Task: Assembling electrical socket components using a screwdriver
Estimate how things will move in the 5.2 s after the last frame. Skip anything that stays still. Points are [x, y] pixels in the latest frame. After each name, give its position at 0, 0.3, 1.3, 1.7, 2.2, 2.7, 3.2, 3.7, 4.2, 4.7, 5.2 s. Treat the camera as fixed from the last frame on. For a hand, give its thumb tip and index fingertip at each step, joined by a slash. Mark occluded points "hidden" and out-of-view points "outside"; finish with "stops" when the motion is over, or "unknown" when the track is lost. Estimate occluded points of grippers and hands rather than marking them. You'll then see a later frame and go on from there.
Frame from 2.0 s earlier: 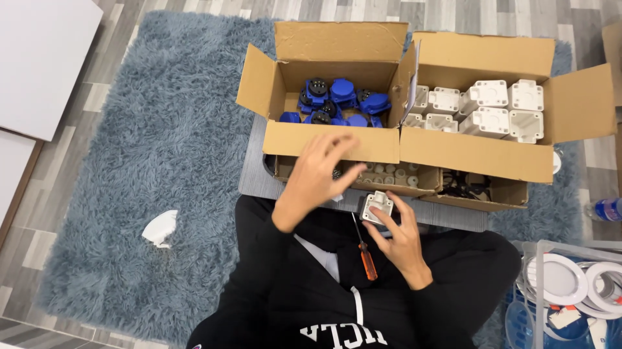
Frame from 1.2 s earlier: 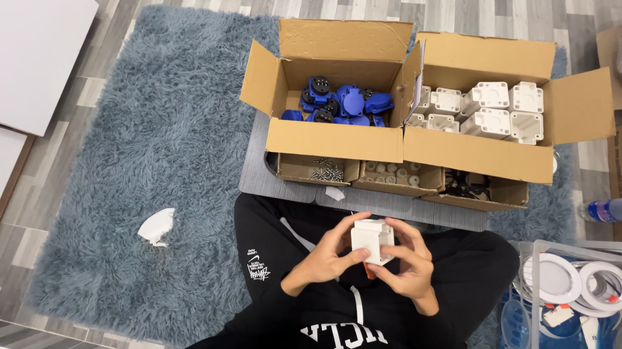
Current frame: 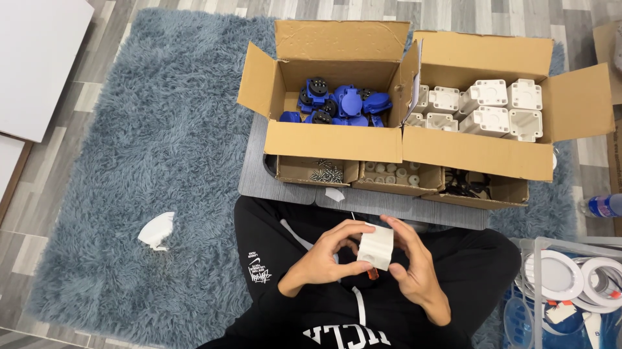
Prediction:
left hand: [369, 266]/[375, 232] [372, 272]/[376, 232] [368, 262]/[373, 227] [369, 264]/[372, 224] [368, 261]/[371, 227] [367, 255]/[371, 216] [370, 259]/[372, 218] [367, 258]/[371, 227] [368, 266]/[365, 218] [361, 250]/[365, 221] [368, 266]/[369, 222]
right hand: [393, 268]/[388, 220] [385, 258]/[381, 228] [379, 270]/[384, 237] [385, 258]/[388, 227] [390, 262]/[386, 217] [384, 263]/[386, 229] [381, 257]/[388, 225] [384, 266]/[386, 224] [381, 263]/[388, 227] [375, 264]/[382, 238] [383, 262]/[386, 229]

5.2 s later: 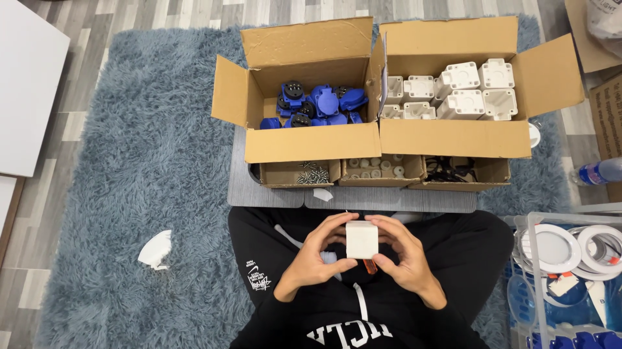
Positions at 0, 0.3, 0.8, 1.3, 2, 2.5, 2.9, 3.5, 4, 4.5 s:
left hand: [357, 262]/[355, 218] [355, 257]/[354, 220] [361, 267]/[356, 216] [357, 258]/[361, 229] [353, 252]/[352, 215] [352, 250]/[353, 215] [350, 247]/[354, 218] [354, 258]/[356, 226] [351, 256]/[355, 226] [351, 252]/[352, 217]

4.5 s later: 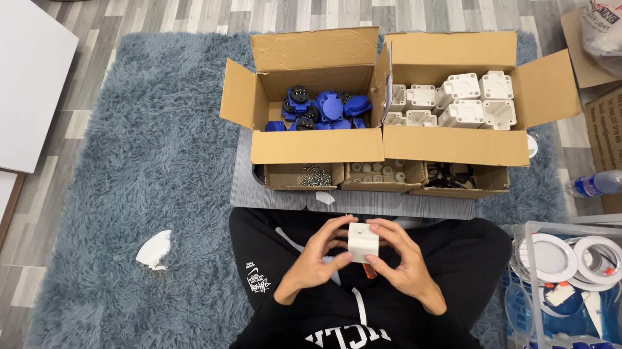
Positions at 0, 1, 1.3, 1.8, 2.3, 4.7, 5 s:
white plastic socket housing: [363, 242] [362, 240] [361, 243] [448, 134] [432, 116] [422, 123] [422, 123]
assembled white socket with blue cap: hidden hidden hidden hidden hidden [575, 286] [432, 243]
left hand: [353, 254]/[355, 220] [357, 262]/[354, 221] [359, 262]/[355, 223] [363, 261]/[362, 229] [354, 263]/[349, 238] [372, 249]/[375, 223] [346, 230]/[348, 208]
right hand: [368, 256]/[369, 229] [369, 256]/[370, 225] [366, 264]/[367, 233] [449, 159]/[460, 130] [435, 117]/[422, 106] [596, 303]/[584, 271] [452, 262]/[440, 224]

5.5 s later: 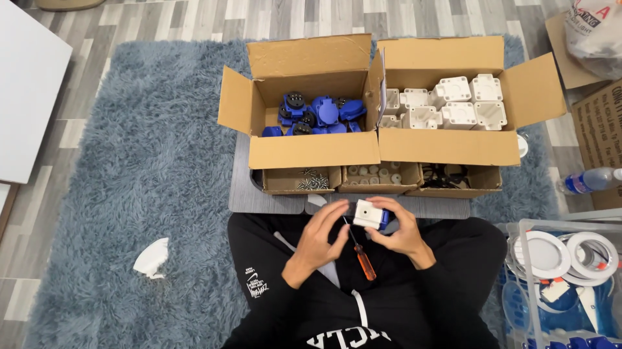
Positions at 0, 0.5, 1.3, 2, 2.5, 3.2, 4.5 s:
small white cable gland: [365, 211] [367, 212] [367, 211] hidden hidden hidden [346, 210]
left hand: [348, 225]/[350, 205] [366, 217]/[372, 202] [369, 216]/[373, 203] [367, 215]/[369, 206] [367, 216]/[375, 207] [369, 214]/[374, 206] [342, 208]/[351, 201]

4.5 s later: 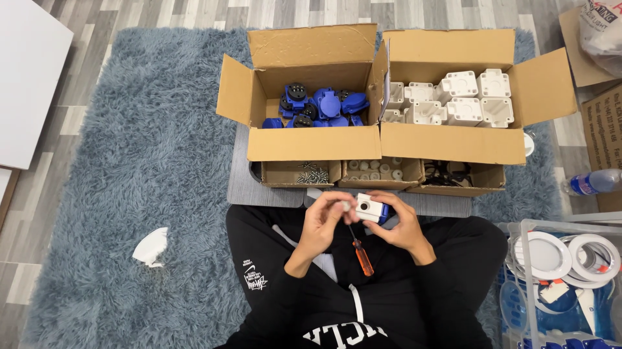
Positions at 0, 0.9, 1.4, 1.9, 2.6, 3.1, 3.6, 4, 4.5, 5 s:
small white cable gland: [346, 206] [341, 211] [335, 209] [339, 213] [364, 179] hidden hidden hidden hidden hidden
orange-handled screwdriver: [360, 249] [360, 249] [360, 249] [360, 249] [360, 249] [360, 249] [360, 249] [389, 249] [424, 250] [453, 246]
left hand: [342, 203]/[352, 197] [351, 214]/[346, 206] [330, 201]/[351, 203] [333, 202]/[348, 210] [374, 186]/[364, 184] [378, 200]/[377, 199] [383, 224]/[383, 206] [375, 220]/[377, 203] [369, 222]/[368, 205] [370, 221]/[369, 205]
right hand: [364, 221]/[372, 199] [365, 222]/[372, 199] [365, 222]/[373, 200] [364, 224]/[372, 202] [366, 223]/[375, 200] [366, 221]/[374, 198] [374, 249]/[380, 241] [364, 264]/[365, 251] [445, 255]/[438, 247] [489, 255]/[485, 250]

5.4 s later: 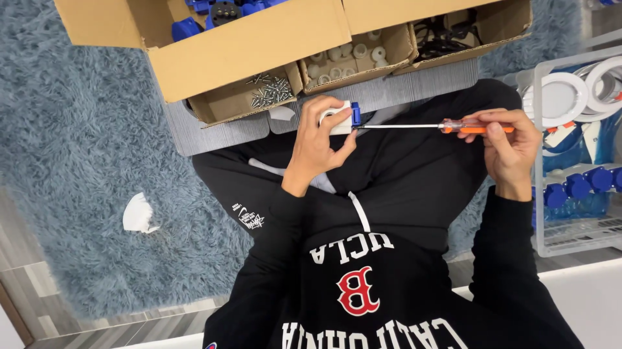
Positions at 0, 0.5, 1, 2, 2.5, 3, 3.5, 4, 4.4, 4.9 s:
right hand: [491, 124]/[485, 120] [489, 123]/[482, 120] [476, 111]/[462, 114] [464, 129]/[468, 110] [463, 124]/[466, 111] [462, 112]/[465, 110] [469, 100]/[456, 112] [464, 126]/[471, 109] [466, 117]/[464, 108] [465, 105]/[459, 106]

